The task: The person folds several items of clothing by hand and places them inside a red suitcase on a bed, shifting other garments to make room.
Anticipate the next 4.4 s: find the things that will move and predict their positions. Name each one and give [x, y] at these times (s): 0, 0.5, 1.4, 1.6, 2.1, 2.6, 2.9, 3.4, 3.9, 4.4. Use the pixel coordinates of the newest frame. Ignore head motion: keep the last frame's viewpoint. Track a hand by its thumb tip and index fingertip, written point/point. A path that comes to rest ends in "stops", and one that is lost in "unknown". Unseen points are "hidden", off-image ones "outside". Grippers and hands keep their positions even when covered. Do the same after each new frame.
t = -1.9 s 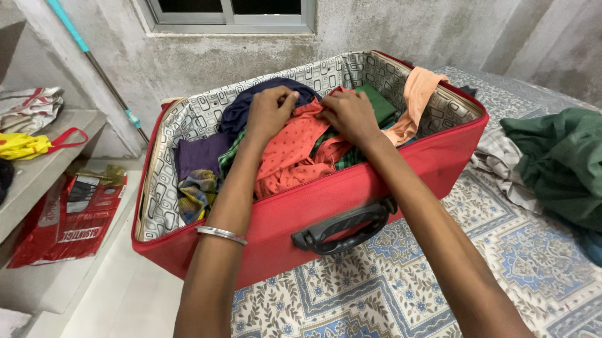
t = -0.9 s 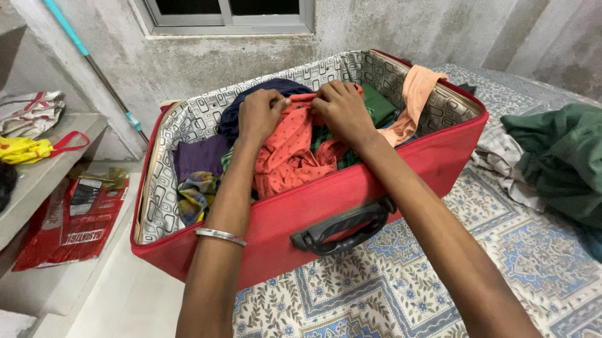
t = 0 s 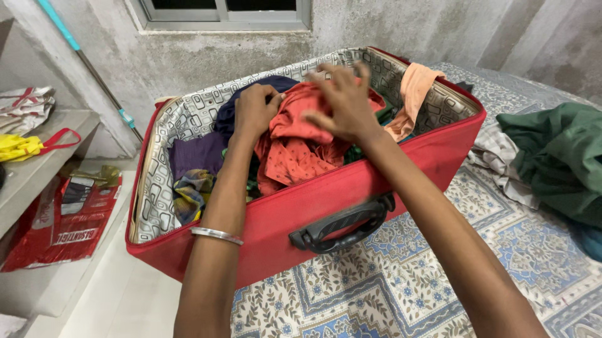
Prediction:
coral-red dotted shirt: [306, 127] [305, 132] [337, 107] [325, 119] [330, 104] [313, 89] [295, 89] [320, 91] [327, 87] [315, 95]
left hand: [283, 95]/[277, 98] [280, 83]/[274, 105] [293, 114]/[284, 102] [288, 112]/[286, 100] [286, 96]/[287, 98] [252, 73]/[250, 80] [229, 74]/[229, 80] [259, 70]/[276, 82] [293, 93]/[287, 92] [282, 89]/[278, 90]
right hand: [304, 112]/[311, 75] [323, 106]/[315, 97] [370, 72]/[360, 68] [351, 88]/[346, 93] [365, 84]/[360, 79] [365, 65]/[363, 50] [365, 65]/[356, 73] [344, 100]/[337, 89] [358, 78]/[355, 67] [336, 79]/[336, 77]

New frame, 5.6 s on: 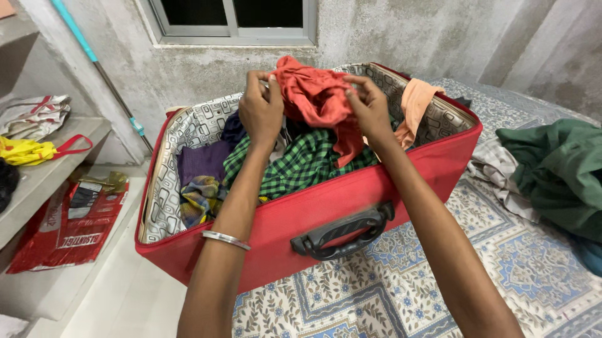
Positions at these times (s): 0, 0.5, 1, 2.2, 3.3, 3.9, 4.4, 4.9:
coral-red dotted shirt: [317, 99] [325, 98] [321, 107] [325, 99] [323, 100] [325, 100] [326, 110] [322, 105]
left hand: [273, 78]/[269, 81] [268, 79]/[260, 76] [301, 96]/[292, 82] [300, 93]/[285, 68] [280, 84]/[280, 75] [257, 86]/[247, 76] [315, 127]/[312, 111] [291, 97]/[280, 91]
right hand: [348, 92]/[345, 80] [382, 81]/[380, 75] [328, 110]/[326, 101] [363, 83]/[352, 86] [349, 95]/[341, 84] [371, 105]/[402, 66] [352, 110]/[344, 98] [318, 140]/[328, 123]

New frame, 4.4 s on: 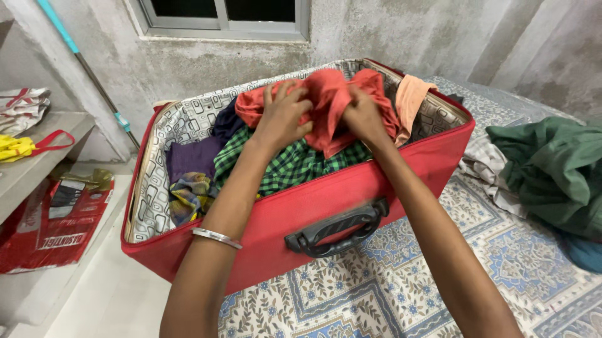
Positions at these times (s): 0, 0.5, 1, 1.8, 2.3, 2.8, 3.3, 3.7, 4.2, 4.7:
coral-red dotted shirt: [322, 108] [318, 102] [325, 102] [325, 105] [319, 97] [325, 105] [333, 88] [331, 94] [323, 98] [333, 94]
left hand: [312, 124]/[308, 108] [287, 94]/[276, 88] [310, 112]/[310, 95] [327, 128]/[314, 91] [285, 89]/[294, 71] [312, 111]/[327, 93] [308, 108]/[289, 60] [286, 104]/[289, 78] [296, 102]/[295, 77] [305, 115]/[307, 82]
right hand: [348, 108]/[339, 96] [314, 138]/[323, 121] [324, 126]/[329, 109] [334, 113]/[337, 96] [346, 81]/[360, 59] [326, 122]/[329, 92] [350, 100]/[340, 76] [330, 100]/[357, 58] [322, 126]/[338, 99] [356, 98]/[355, 78]

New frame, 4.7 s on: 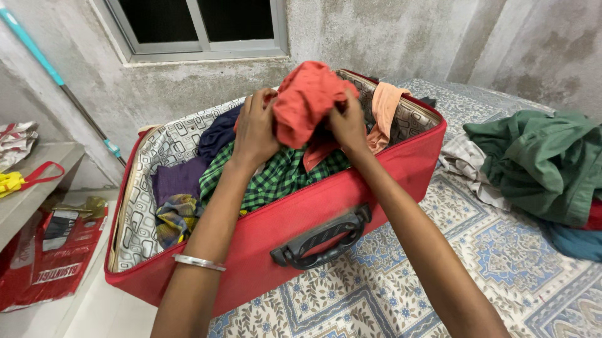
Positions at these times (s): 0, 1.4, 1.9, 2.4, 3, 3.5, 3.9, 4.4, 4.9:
coral-red dotted shirt: [309, 105] [326, 115] [305, 127] [293, 110] [300, 113] [300, 105] [301, 109] [313, 121] [310, 111]
left hand: [282, 127]/[280, 96] [293, 111]/[305, 103] [285, 127]/[280, 99] [268, 111]/[261, 93] [274, 115]/[275, 88] [304, 117]/[261, 62] [304, 127]/[275, 70] [299, 138]/[305, 100] [289, 123]/[301, 91]
right hand: [332, 107]/[331, 88] [340, 104]/[346, 89] [317, 126]/[309, 108] [318, 98]/[302, 93] [309, 125]/[306, 98] [314, 123]/[309, 103] [312, 121]/[308, 105] [306, 126]/[305, 98] [309, 122]/[307, 99]

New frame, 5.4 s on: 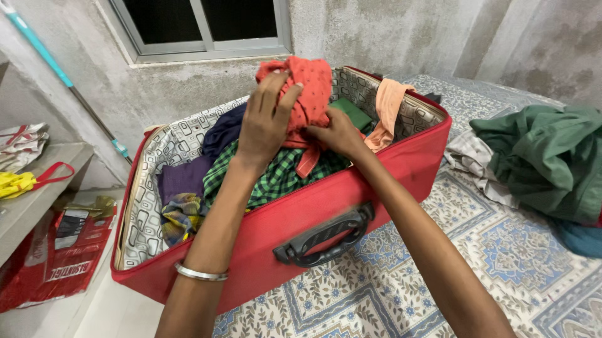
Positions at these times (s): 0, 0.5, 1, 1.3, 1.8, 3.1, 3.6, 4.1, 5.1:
coral-red dotted shirt: [303, 99] [293, 103] [314, 96] [313, 104] [322, 112] [320, 93] [326, 95] [297, 77] [268, 82]
left hand: [288, 106]/[295, 85] [288, 115]/[302, 85] [322, 132]/[278, 65] [318, 141]/[271, 62] [316, 150]/[299, 79] [319, 133]/[300, 89] [311, 125]/[309, 93] [299, 110]/[285, 78] [259, 107]/[256, 63]
right hand: [310, 131]/[314, 121] [324, 100]/[312, 91] [340, 97]/[335, 97] [347, 87]/[338, 81] [338, 100]/[338, 94] [317, 110]/[321, 83] [311, 118]/[318, 86] [325, 112]/[328, 100] [322, 119]/[318, 103]

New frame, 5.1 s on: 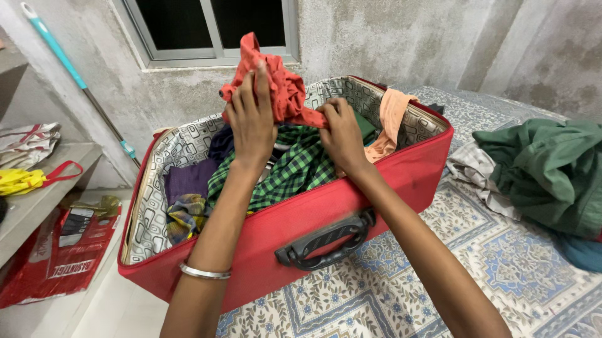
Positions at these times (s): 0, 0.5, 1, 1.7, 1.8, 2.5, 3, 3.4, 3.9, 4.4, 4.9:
coral-red dotted shirt: [273, 89] [272, 91] [287, 102] [313, 127] [311, 122] [309, 128] [302, 138] [307, 126] [317, 101] [319, 98] [311, 110]
left hand: [263, 113]/[262, 70] [268, 116]/[260, 72] [277, 126]/[292, 90] [319, 147]/[301, 100] [320, 155]/[298, 101] [314, 154]/[286, 83] [309, 163]/[287, 91] [313, 157]/[285, 90] [317, 134]/[273, 73] [312, 119]/[266, 66] [322, 154]/[275, 73]
right hand: [324, 126]/[321, 110] [318, 126]/[317, 112] [315, 128]/[315, 115] [317, 116]/[342, 88] [317, 112]/[347, 92] [316, 116]/[313, 105] [295, 158]/[299, 109] [300, 137]/[313, 102] [341, 96]/[348, 91] [359, 97]/[355, 94] [342, 99]/[327, 90]

